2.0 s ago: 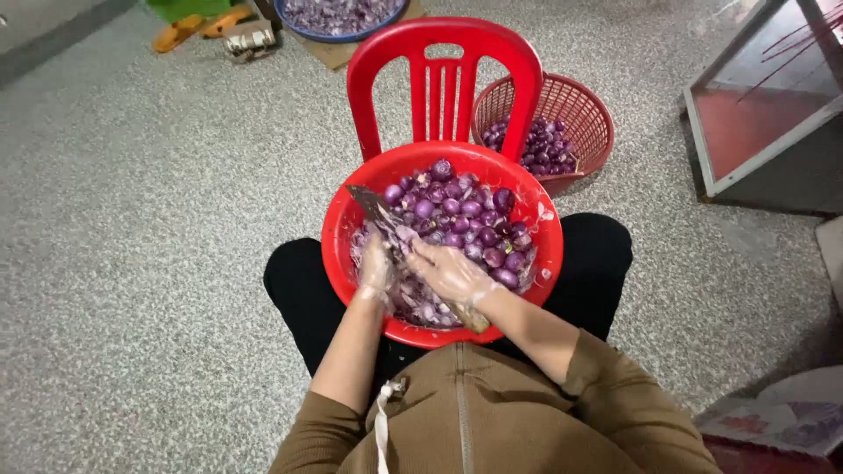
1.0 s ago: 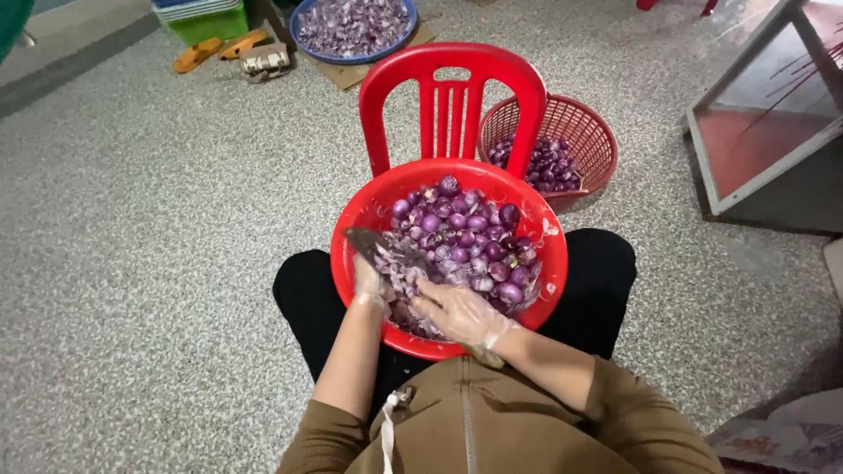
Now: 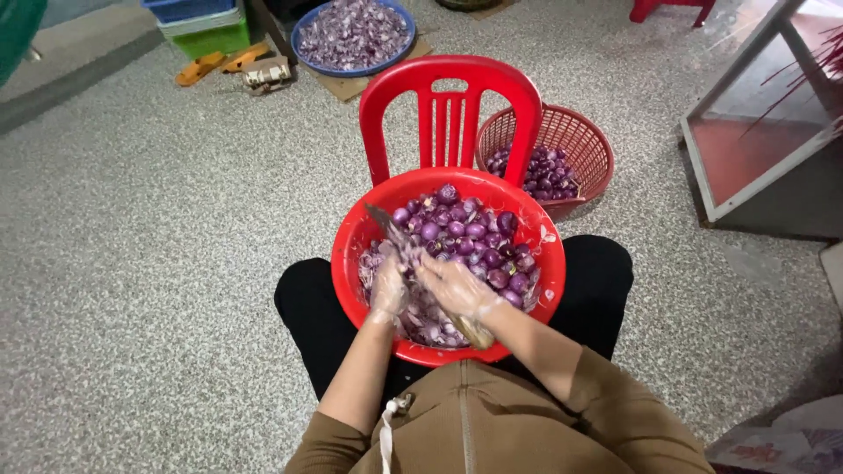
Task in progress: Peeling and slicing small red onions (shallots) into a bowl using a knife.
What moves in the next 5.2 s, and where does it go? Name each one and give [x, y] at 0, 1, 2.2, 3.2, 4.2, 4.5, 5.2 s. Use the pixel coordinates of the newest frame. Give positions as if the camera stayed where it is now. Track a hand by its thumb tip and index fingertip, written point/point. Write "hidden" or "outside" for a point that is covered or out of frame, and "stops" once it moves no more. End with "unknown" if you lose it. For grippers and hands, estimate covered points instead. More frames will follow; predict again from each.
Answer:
wooden-handled knife: [412, 259] [400, 281] [408, 269] [413, 275] [416, 264] [419, 264] [422, 258]
left hand: [380, 252]/[403, 246] [382, 235]/[402, 245] [376, 242]/[395, 238] [373, 247]/[407, 246] [396, 240]/[420, 240] [399, 249]/[412, 250] [405, 243]/[400, 234]
right hand: [418, 279]/[420, 261] [419, 308]/[419, 291] [422, 296]/[424, 278] [424, 292]/[412, 282] [425, 281]/[422, 261] [428, 279]/[420, 271] [427, 267]/[426, 251]

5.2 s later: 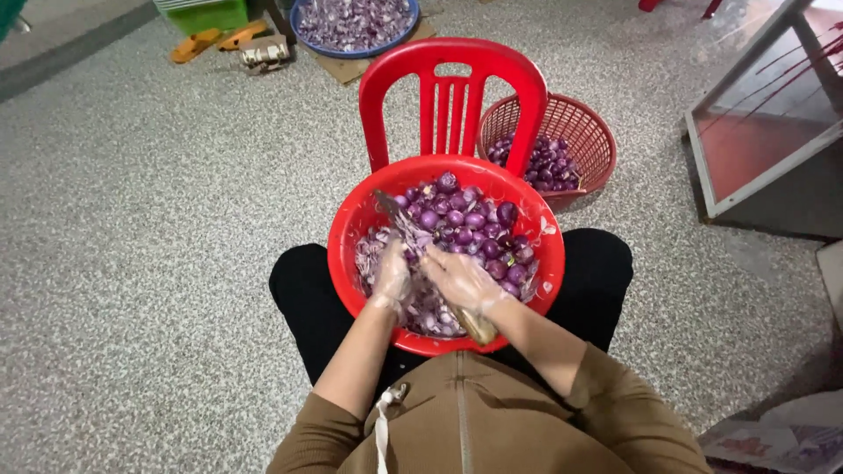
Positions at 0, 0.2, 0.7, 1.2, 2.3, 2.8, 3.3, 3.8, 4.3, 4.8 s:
wooden-handled knife: [420, 249] [406, 273] [420, 263] [399, 256] [394, 249] [405, 264] [406, 242] [412, 251] [410, 246] [402, 248]
left hand: [403, 234]/[399, 225] [383, 240]/[405, 237] [382, 231]/[396, 246] [379, 225]/[391, 234] [372, 232]/[395, 235] [373, 236]/[397, 240] [387, 239]/[405, 245] [388, 234]/[411, 232] [393, 235]/[415, 239] [388, 243]/[398, 237]
right hand: [425, 259]/[425, 242] [421, 299]/[423, 282] [422, 314]/[429, 269] [428, 308]/[438, 290] [411, 280]/[428, 285] [419, 302]/[441, 310] [419, 274]/[436, 288] [429, 287]/[445, 296] [426, 283]/[443, 294] [425, 285]/[436, 299]

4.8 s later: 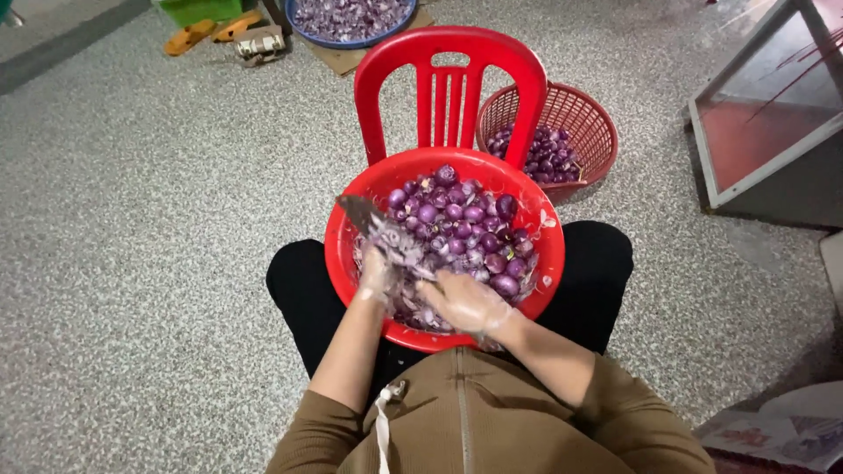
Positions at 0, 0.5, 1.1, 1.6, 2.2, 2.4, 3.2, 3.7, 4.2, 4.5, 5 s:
wooden-handled knife: [400, 249] [401, 247] [401, 245] [402, 261] [400, 257] [399, 251] [396, 287] [393, 267] [402, 252] [404, 252] [412, 250]
left hand: [386, 243]/[396, 237] [391, 241]/[411, 237] [391, 240]/[404, 253] [390, 241]/[400, 252] [398, 250]/[407, 258] [381, 248]/[396, 244] [345, 238]/[376, 218] [331, 230]/[376, 204] [351, 228]/[390, 219] [371, 209]/[382, 212] [367, 216]/[380, 218]
right hand: [424, 286]/[435, 300] [417, 284]/[431, 296] [420, 283]/[439, 293] [425, 301]/[442, 304] [418, 297]/[438, 305] [415, 283]/[435, 294] [425, 322]/[442, 326] [413, 303]/[437, 308] [423, 287]/[445, 294] [422, 289]/[443, 296] [427, 298]/[445, 297]

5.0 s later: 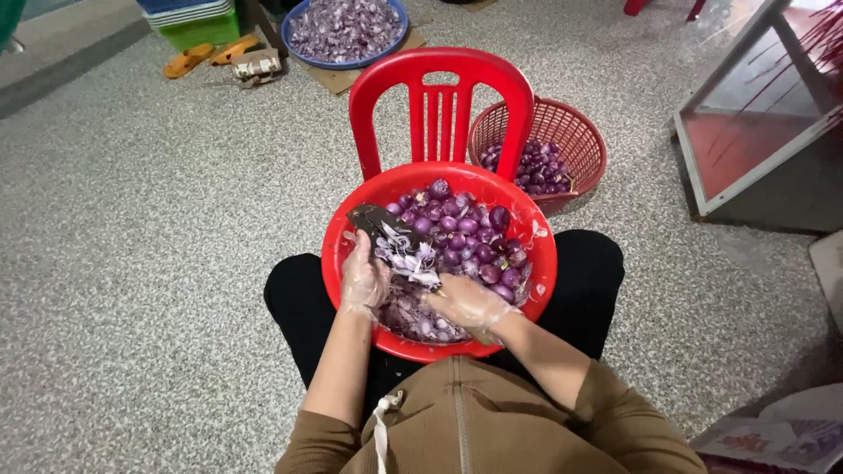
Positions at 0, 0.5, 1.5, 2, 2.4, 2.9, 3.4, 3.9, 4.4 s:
wooden-handled knife: [408, 255] [413, 250] [411, 256] [411, 258] [405, 253] [410, 262] [414, 241] [408, 255] [405, 238]
left hand: [363, 222]/[376, 224] [363, 236]/[383, 241] [345, 226]/[368, 230] [350, 221]/[372, 232] [350, 229]/[370, 246] [339, 228]/[352, 240] [360, 235]/[375, 253] [337, 234]/[347, 253] [344, 239]/[371, 252]
right hand: [425, 303]/[442, 301] [437, 293]/[455, 288] [435, 300]/[455, 297] [434, 298]/[453, 296] [427, 292]/[449, 286] [431, 304]/[450, 302] [427, 281]/[449, 281] [426, 290]/[449, 297] [419, 272]/[443, 285]

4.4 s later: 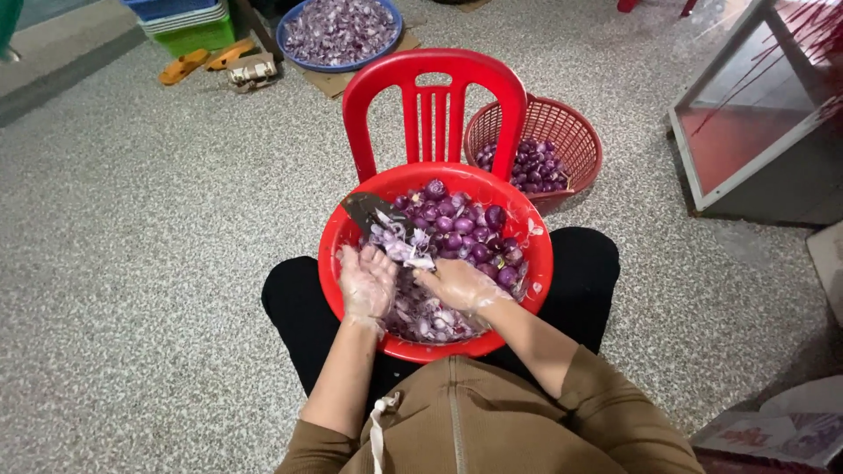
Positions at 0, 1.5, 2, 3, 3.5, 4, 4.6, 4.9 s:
wooden-handled knife: [400, 240] [402, 257] [403, 255] [406, 249] [441, 258] [426, 248] [386, 280] [395, 276]
left hand: [340, 242]/[366, 254] [345, 237]/[370, 234] [368, 249]/[368, 233] [357, 233]/[365, 240] [447, 312]/[442, 310] [375, 242]/[380, 246] [384, 247]/[385, 245] [373, 264]/[386, 259]
right hand: [415, 274]/[439, 286] [424, 294]/[445, 307] [417, 294]/[441, 306] [421, 289]/[447, 297] [454, 283]/[453, 290] [442, 294]/[442, 288] [393, 307]/[398, 302] [404, 306]/[428, 321]

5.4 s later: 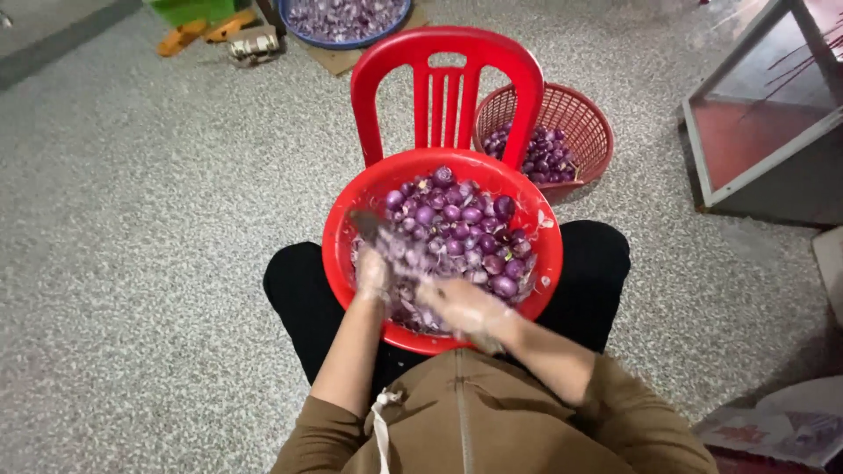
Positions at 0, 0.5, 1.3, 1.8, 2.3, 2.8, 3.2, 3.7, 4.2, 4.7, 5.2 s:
wooden-handled knife: [407, 261] [408, 262] [405, 264] [417, 251] [411, 249] [404, 258] [411, 257] [454, 242] [467, 258] [417, 269] [407, 263]
left hand: [383, 231]/[402, 244] [383, 227]/[404, 241] [391, 236]/[402, 244] [399, 235]/[409, 242] [394, 233]/[402, 239] [396, 241]/[411, 243] [393, 244]/[404, 241] [422, 266]/[427, 268] [435, 267]/[439, 277] [379, 220]/[402, 231] [375, 222]/[401, 225]
right hand: [418, 283]/[429, 308] [420, 277]/[429, 309] [411, 286]/[437, 322] [419, 274]/[433, 301] [416, 278]/[431, 307] [412, 279]/[429, 313] [410, 290]/[428, 312] [453, 247]/[464, 281] [464, 262]/[470, 296] [434, 295]/[441, 317] [420, 297]/[436, 312]

